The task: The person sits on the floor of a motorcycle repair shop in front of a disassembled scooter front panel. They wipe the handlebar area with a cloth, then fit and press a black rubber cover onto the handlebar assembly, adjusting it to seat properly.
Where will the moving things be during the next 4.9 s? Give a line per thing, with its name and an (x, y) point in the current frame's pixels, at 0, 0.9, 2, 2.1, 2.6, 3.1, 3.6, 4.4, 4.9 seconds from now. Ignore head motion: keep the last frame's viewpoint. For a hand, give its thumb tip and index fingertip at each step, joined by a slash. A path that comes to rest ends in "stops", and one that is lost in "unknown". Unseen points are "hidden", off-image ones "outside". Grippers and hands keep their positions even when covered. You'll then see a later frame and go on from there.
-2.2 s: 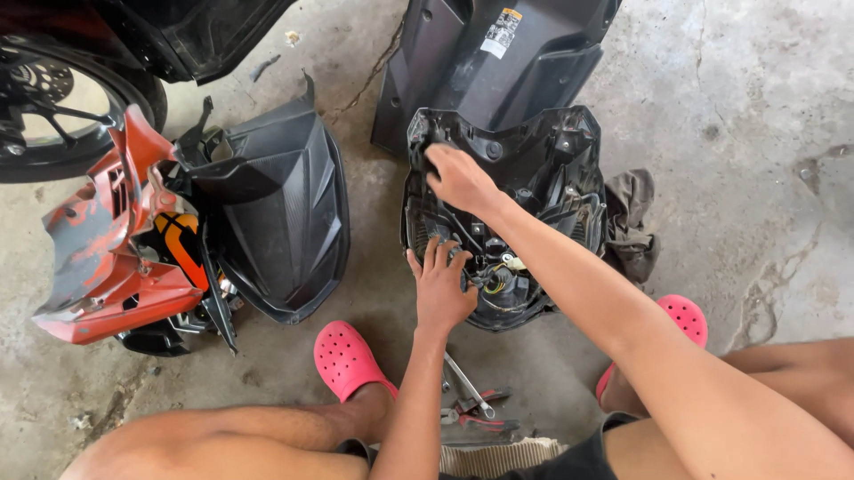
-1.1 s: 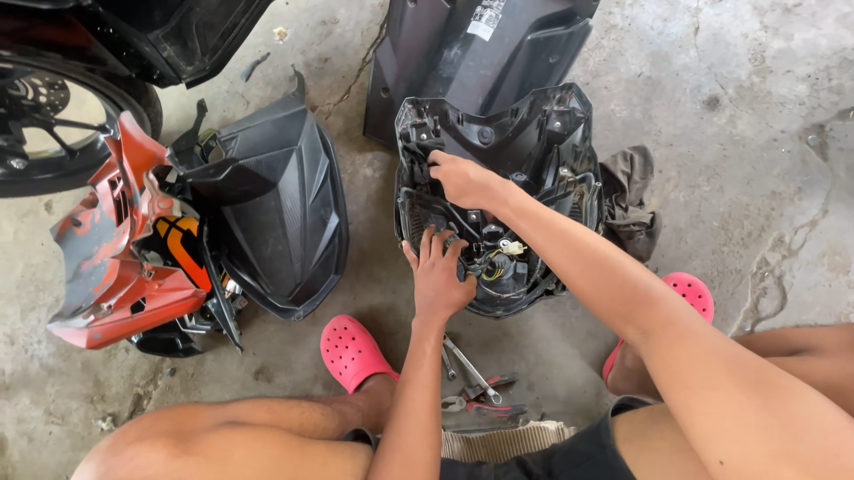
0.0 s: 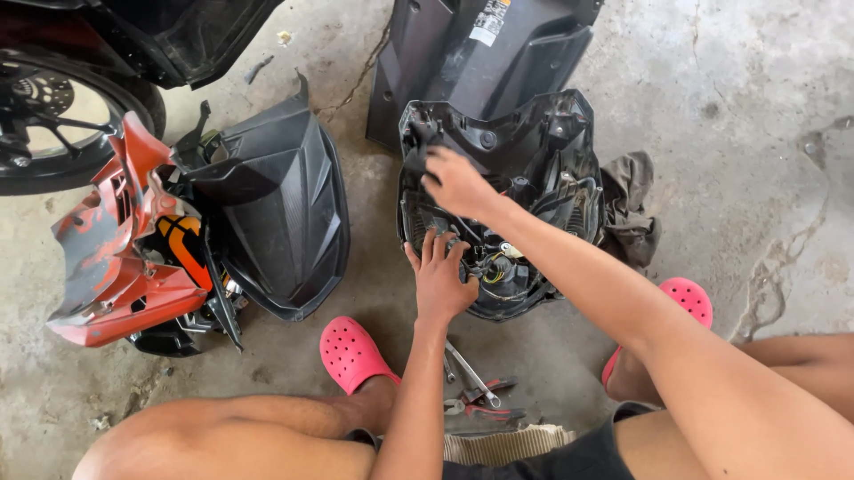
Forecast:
small black cloth: (422, 161) (431, 215) (447, 221) (439, 211) (442, 214) (425, 209) (445, 212) (445, 239) (442, 229)
left hand: (465, 277)/(467, 247) (468, 277)/(465, 245) (432, 235)/(435, 210) (412, 236)/(404, 207) (425, 256)/(402, 233) (435, 264)/(400, 234) (422, 248)/(399, 219) (459, 276)/(413, 246) (461, 274)/(414, 244)
right hand: (423, 183)/(428, 178) (442, 229)/(436, 218) (448, 233)/(446, 203) (455, 224)/(448, 204) (441, 222)/(435, 213) (414, 212)/(415, 202) (450, 199)/(452, 196) (445, 227)/(445, 225) (444, 233)/(440, 219)

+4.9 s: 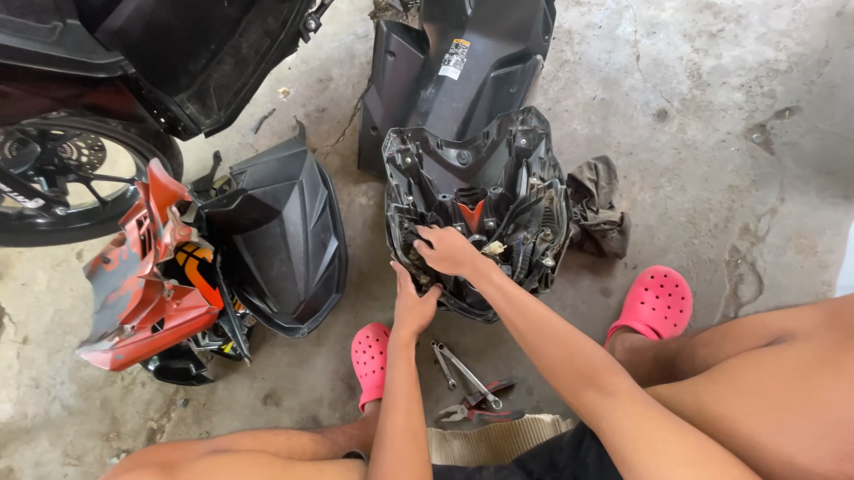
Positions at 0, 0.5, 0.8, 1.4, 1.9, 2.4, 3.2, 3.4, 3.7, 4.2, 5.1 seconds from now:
small black cloth: (418, 245) (430, 222) (440, 175) (429, 170) (453, 124) (456, 150) (560, 102) (545, 133) (543, 133) (507, 152) (524, 140)
left hand: (438, 287)/(394, 263) (435, 278)/(394, 260) (418, 267)/(377, 249) (438, 276)/(378, 257) (436, 280)/(379, 256) (438, 285)/(381, 262) (439, 281)/(389, 253) (437, 281)/(387, 252) (435, 281)/(386, 254) (433, 281)/(383, 254) (429, 279)/(379, 252)
right hand: (419, 248)/(415, 237) (421, 227)/(420, 221) (438, 181)/(440, 168) (428, 179)/(425, 175) (443, 148)/(448, 137) (456, 168)/(459, 158) (529, 142)/(529, 119) (537, 168)/(536, 150) (536, 161)/(536, 145) (501, 180)/(499, 180) (510, 160)/(508, 147)

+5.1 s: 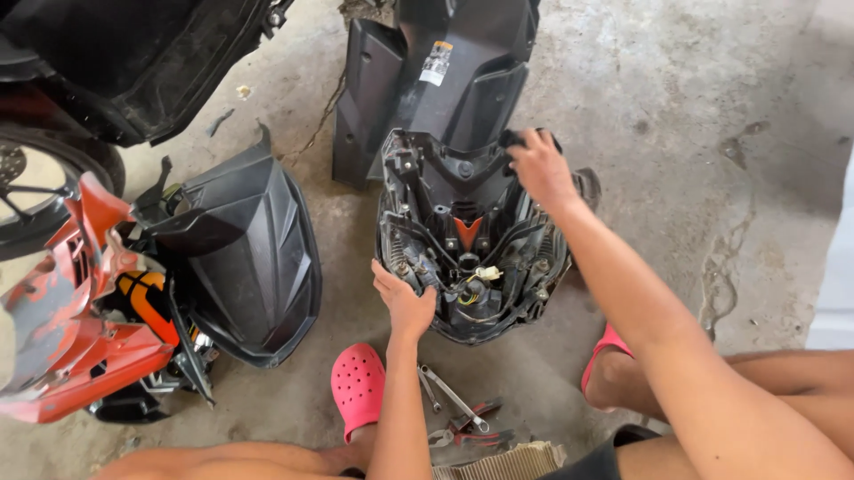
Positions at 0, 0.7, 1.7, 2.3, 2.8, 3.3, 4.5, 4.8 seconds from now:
black scooter headlight assembly: (470, 233) (473, 227) (470, 221) (465, 223) (471, 220) (478, 222) (463, 217) (467, 214)
small black cloth: (526, 141) (411, 145) (396, 188) (398, 242) (416, 243) (436, 289) (458, 230) (490, 232)
left hand: (428, 288)/(373, 259) (422, 288)/(373, 258) (423, 282)/(370, 257) (422, 279)/(376, 247) (434, 278)/(383, 245) (407, 265)/(393, 251) (468, 238)/(452, 228) (508, 248)/(490, 246)
right hand: (510, 162)/(509, 148) (405, 177)/(400, 164) (398, 202)/(387, 186) (410, 249)/(391, 245) (430, 238)/(410, 239) (461, 302)/(439, 269) (542, 231)/(566, 233) (547, 237)/(566, 239)

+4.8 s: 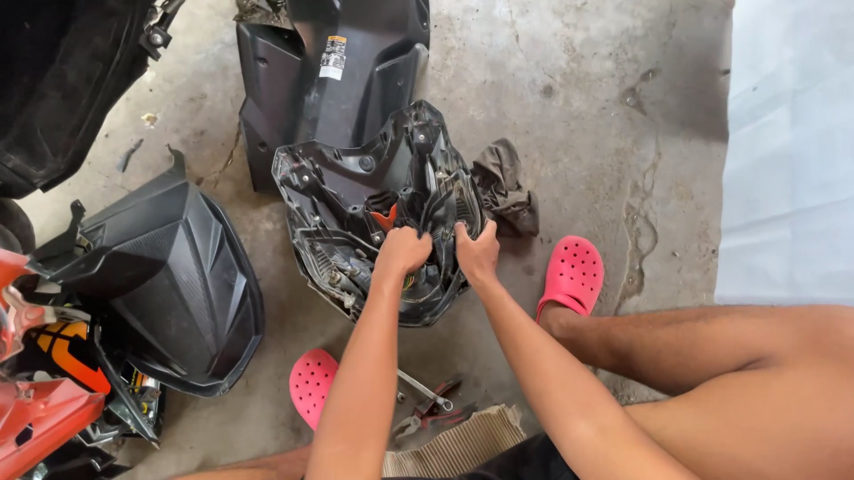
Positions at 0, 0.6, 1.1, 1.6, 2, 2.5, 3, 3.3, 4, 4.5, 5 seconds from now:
black scooter headlight assembly: (382, 216) (378, 223) (374, 226) (372, 219) (367, 220) (364, 222) (371, 219) (365, 219) (355, 236) (367, 230) (367, 230)
small black cloth: (408, 229) (394, 212) (414, 211) (440, 213) (442, 189) (435, 188) (439, 168) (424, 144) (419, 190) (516, 164) (486, 205)
left hand: (427, 242)/(414, 243) (424, 223)/(421, 224) (431, 226)/(432, 232) (449, 209)/(448, 209) (447, 199)/(443, 185) (444, 187)/(441, 184) (451, 176)/(445, 166) (455, 158)/(445, 145) (429, 224)/(438, 216) (463, 273)/(442, 254) (457, 252)/(439, 235)
right hand: (461, 225)/(482, 222) (461, 233)/(477, 232) (459, 232)/(473, 234) (466, 224)/(472, 227) (465, 228)/(468, 229) (468, 233)/(471, 230) (468, 237)/(469, 234) (463, 237)/(466, 232) (437, 193)/(440, 193) (523, 162)/(520, 173) (449, 206)/(452, 213)

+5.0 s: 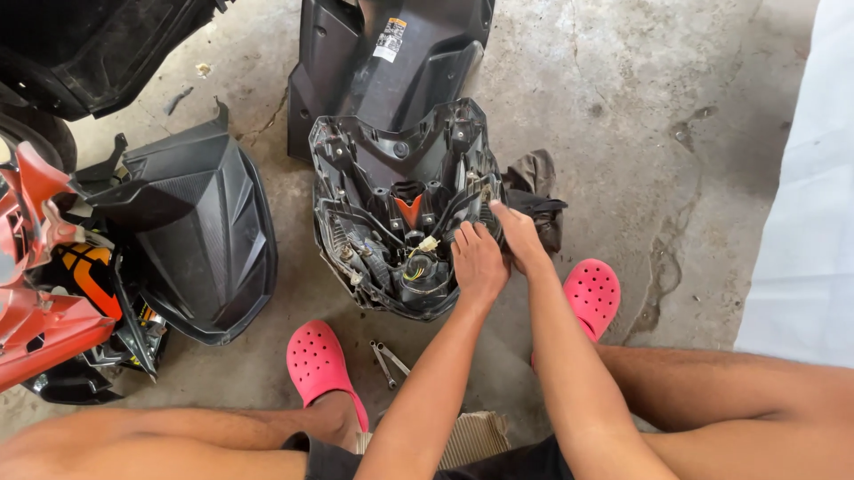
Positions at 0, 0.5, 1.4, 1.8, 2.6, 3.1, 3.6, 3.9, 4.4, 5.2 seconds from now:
small black cloth: (531, 207) (523, 206) (421, 234) (421, 232) (413, 231) (413, 222) (386, 226) (388, 234) (395, 227) (392, 226)
left hand: (493, 248)/(479, 227) (416, 245)/(413, 225) (396, 226)/(389, 211) (387, 268)/(412, 215) (389, 232)/(395, 227) (377, 224)/(391, 214) (336, 200)/(330, 197) (367, 226)/(343, 195) (355, 220)/(348, 200) (411, 238)/(384, 236)
right hand: (494, 200)/(495, 208) (521, 219)/(530, 200) (458, 229)/(460, 211) (428, 246)/(434, 205) (422, 244)/(431, 177) (411, 206)/(411, 197) (411, 244)/(425, 196) (419, 236)/(410, 199) (441, 218)/(435, 183) (430, 206)/(410, 225)

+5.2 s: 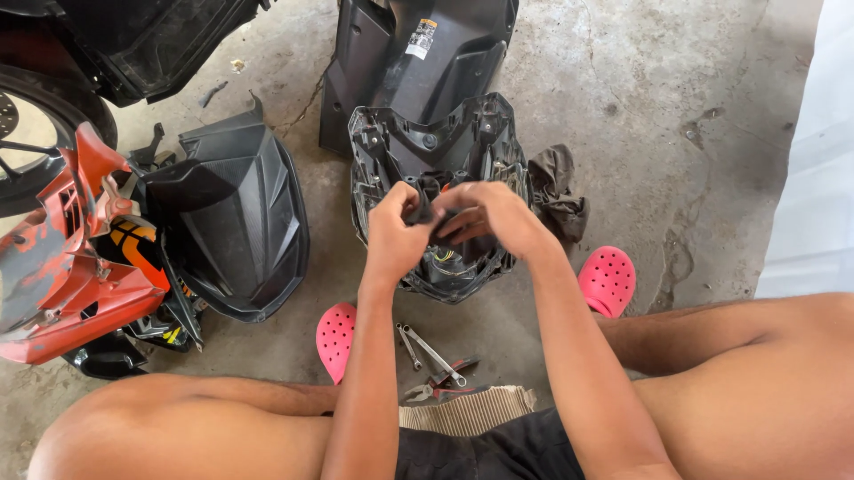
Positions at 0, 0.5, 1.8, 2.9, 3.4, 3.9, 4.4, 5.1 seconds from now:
black scooter headlight assembly: (439, 196) (439, 196) (440, 200) (454, 203) (455, 194) (456, 202) stops
small black cloth: (430, 207) (429, 210) (387, 208) (393, 282) (405, 284) (389, 272) (392, 271) (409, 308)
left hand: (448, 217)/(422, 216) (415, 193)/(402, 187) (356, 218)/(363, 213) (380, 216)/(372, 197) (381, 215)/(371, 198) (382, 220)/(372, 203) stops
right hand: (465, 188)/(445, 207) (449, 202)/(443, 191) (381, 219)/(385, 223) (392, 310)/(394, 304) (401, 297)/(403, 302) (378, 295)/(376, 276) (384, 291)/(384, 279) (418, 293)/(409, 282)

